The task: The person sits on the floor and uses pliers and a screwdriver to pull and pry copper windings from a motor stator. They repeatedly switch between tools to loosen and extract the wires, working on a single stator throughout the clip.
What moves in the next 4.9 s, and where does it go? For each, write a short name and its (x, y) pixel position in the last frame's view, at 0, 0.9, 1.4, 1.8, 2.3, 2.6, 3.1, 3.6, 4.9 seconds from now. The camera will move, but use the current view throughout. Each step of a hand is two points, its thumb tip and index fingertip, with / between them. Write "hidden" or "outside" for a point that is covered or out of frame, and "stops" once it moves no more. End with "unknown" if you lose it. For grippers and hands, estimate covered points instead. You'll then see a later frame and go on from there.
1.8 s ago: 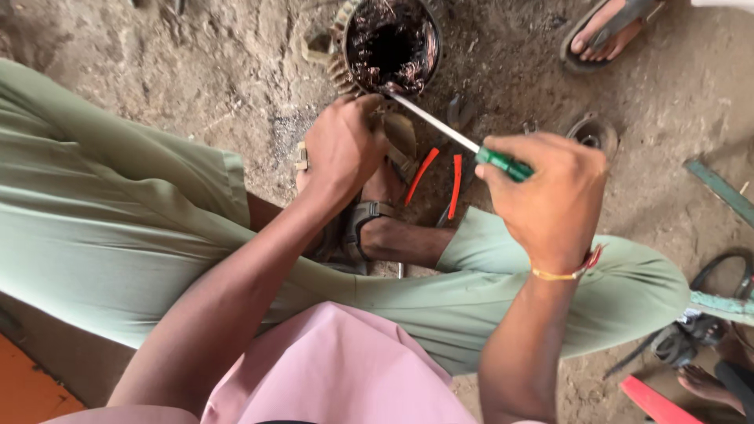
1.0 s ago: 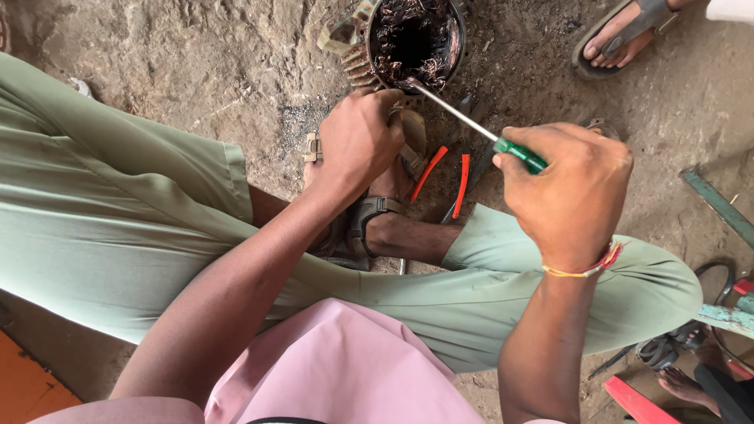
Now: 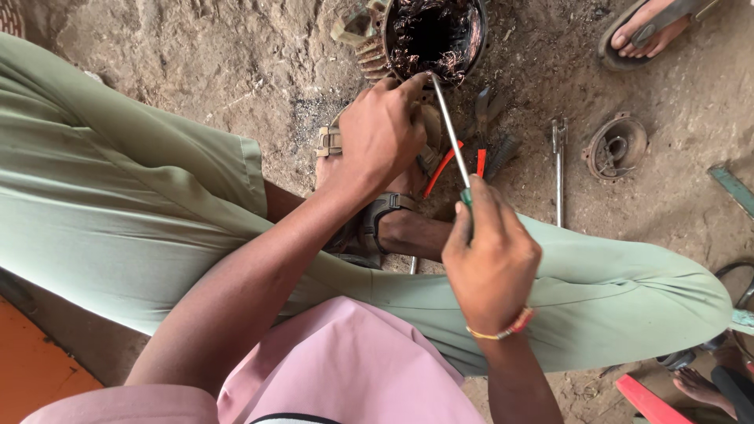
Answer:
green-handled screwdriver: (456, 151) (475, 147) (480, 146) (485, 143) (504, 92) (469, 128) (425, 135) (430, 128) (528, 32)
red-handled cutting pliers: (468, 152) (468, 152) (468, 152) (468, 152) (468, 152) (468, 152) (468, 152) (468, 152) (435, 131)
motor stator with copper windings: (430, 35) (431, 37) (432, 40) (432, 42) (431, 43) (433, 41) (428, 40) (430, 35) (406, 23)
left hand: (411, 111)/(420, 74) (404, 112)/(419, 67) (404, 111)/(419, 67) (403, 111)/(418, 67) (403, 116)/(419, 66) (402, 117)/(417, 72) (408, 108)/(416, 81) (410, 113)/(418, 81) (395, 116)/(407, 66)
right hand: (465, 204)/(475, 175) (490, 193)/(498, 160) (494, 191)/(504, 159) (497, 176)/(504, 147) (510, 107)/(517, 81) (484, 166)/(491, 136) (406, 184)/(422, 169) (432, 187)/(437, 169) (424, 129)/(434, 126)

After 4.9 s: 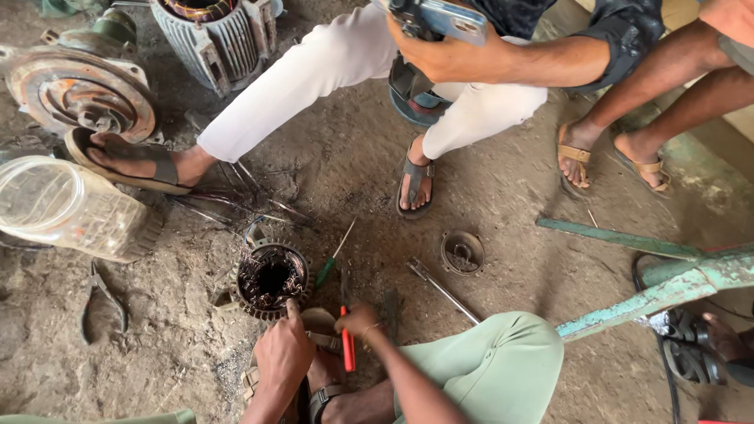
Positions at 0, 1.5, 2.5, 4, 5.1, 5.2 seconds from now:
red-handled cutting pliers: (346, 324) (331, 314) (324, 317) (320, 321) (355, 323) (355, 317)
left hand: (297, 336)/(288, 300) (308, 344)/(287, 299) (314, 330)/(289, 299) (313, 323)/(289, 294) (306, 315)/(290, 284) (302, 321)/(284, 292)
right hand: (335, 328)/(344, 321) (335, 331)/(328, 330) (325, 339)/(321, 339) (322, 340)/(320, 340) (358, 345)/(352, 338) (362, 338)/(352, 334)

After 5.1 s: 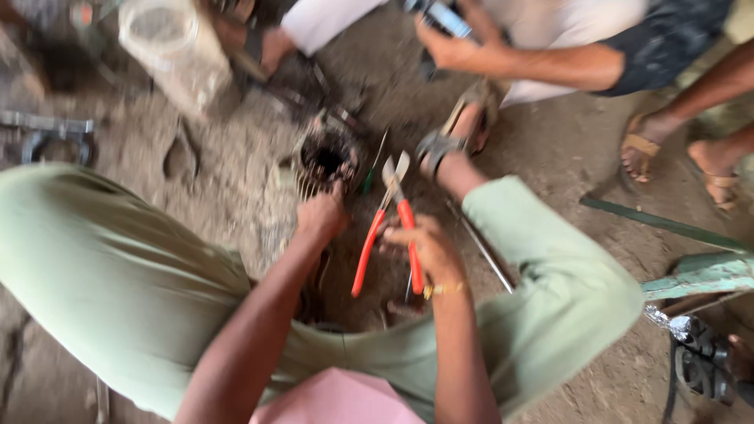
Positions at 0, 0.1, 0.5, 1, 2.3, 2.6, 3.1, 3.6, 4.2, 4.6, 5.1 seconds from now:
red-handled cutting pliers: (392, 217) (393, 215) (358, 226) (369, 227) (360, 218) (360, 212) (353, 208) (362, 229) (387, 223) (381, 226) (377, 231)
left hand: (344, 214)/(336, 186) (341, 217)/(330, 190) (347, 241)/(366, 258) (356, 244)/(380, 255) (363, 238)/(368, 257) (359, 235)/(370, 251) (386, 240)/(385, 253) (386, 277)/(372, 284) (336, 190)/(331, 181) (328, 181)/(325, 177) (335, 191)/(318, 174)
right hand: (392, 232)/(387, 227) (396, 230)/(387, 227) (367, 233)/(357, 234) (374, 233)/(366, 235) (344, 205)/(359, 216) (348, 198)/(364, 198) (342, 214)/(353, 224) (347, 243)/(357, 251) (373, 222)/(374, 228) (363, 229)/(369, 227) (363, 231)/(365, 232)

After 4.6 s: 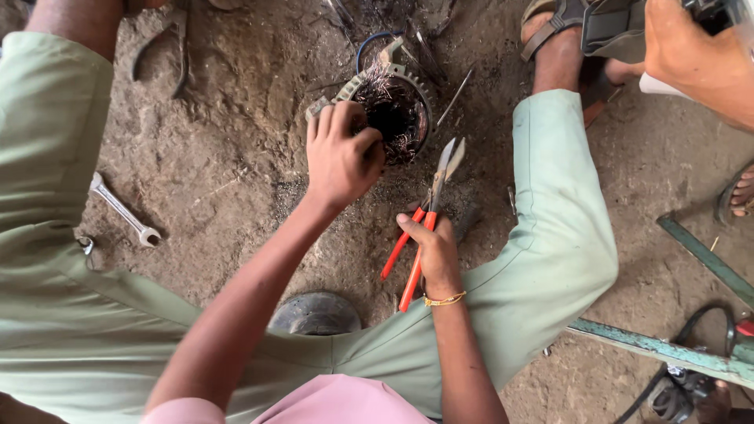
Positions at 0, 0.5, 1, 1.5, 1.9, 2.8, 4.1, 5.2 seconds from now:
green-handled screwdriver: (445, 113) (445, 113) (445, 113) (445, 113) (445, 113) (458, 119) (472, 210) (460, 158)
red-handled cutting pliers: (425, 218) (418, 220) (430, 220) (440, 230) (434, 231) (415, 216) stops
left hand: (376, 147)/(373, 141) (382, 168)/(365, 142) (417, 193)/(381, 139) (396, 192)/(390, 146) (372, 175)/(376, 158) (353, 121)/(339, 110) (379, 100)/(351, 76) (379, 99)/(352, 77)
right hand: (403, 216)/(409, 210) (401, 217)/(403, 214) (416, 214)/(404, 215) (422, 232)/(426, 234) (419, 236)/(427, 236) (448, 140)/(461, 144) (497, 212)/(522, 210) (498, 153)/(524, 158)

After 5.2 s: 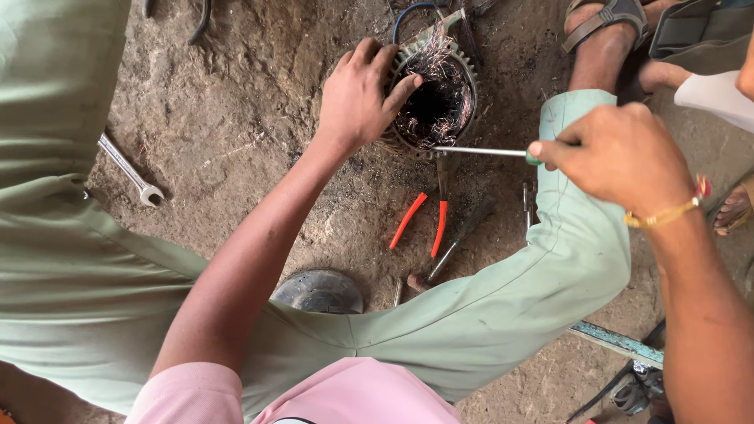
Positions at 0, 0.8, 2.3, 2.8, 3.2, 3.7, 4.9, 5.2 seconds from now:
green-handled screwdriver: (507, 152) (469, 187) (427, 139) (425, 122) (436, 232) hidden hidden (406, 157)
left hand: (418, 76)/(389, 47) (415, 75)/(385, 47) (416, 74)/(388, 44) (408, 59)/(385, 38) (414, 78)/(386, 49) (356, 97)/(342, 46) (388, 181)/(368, 169) (386, 164)/(360, 156)
right hand: (538, 150)/(560, 157) (478, 209)/(500, 224) (416, 170)/(411, 190) (435, 147)/(414, 174) (442, 260)/(431, 278) (508, 139)/(499, 149) (390, 112)/(406, 101) (415, 169)/(434, 162)

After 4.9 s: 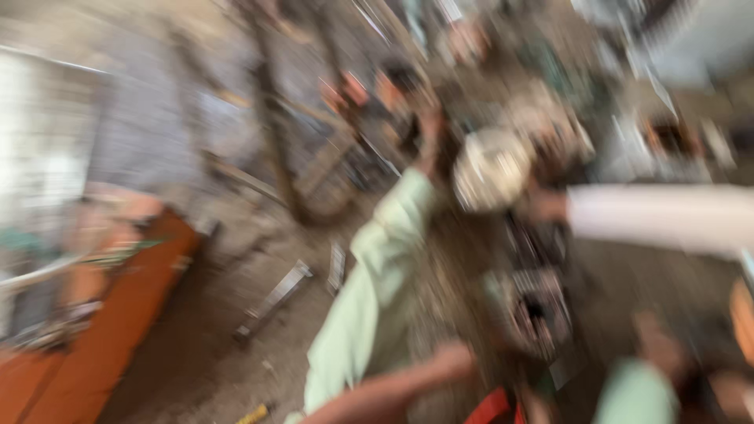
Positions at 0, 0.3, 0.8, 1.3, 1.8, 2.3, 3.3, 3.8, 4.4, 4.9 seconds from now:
red-handled cutting pliers: (501, 403) outside outside (548, 412) (553, 401) (530, 387) (522, 372) (519, 380) (507, 379) (508, 370)
left hand: (485, 384)/(470, 369) (486, 371)/(465, 359) (493, 410)/outside outside (536, 414)/outside (509, 395)/outside outside outside/(494, 423) outside (498, 423)/(465, 394)
right hand: (502, 333)/(514, 334) (502, 401)/(519, 406) (513, 411)/(502, 419) (550, 402)/(548, 417) (558, 391)/(564, 410) (525, 374)/(531, 386) (502, 374)/(500, 385) (496, 369)/(500, 389) (489, 368)/(490, 392) (476, 380)/(473, 378)

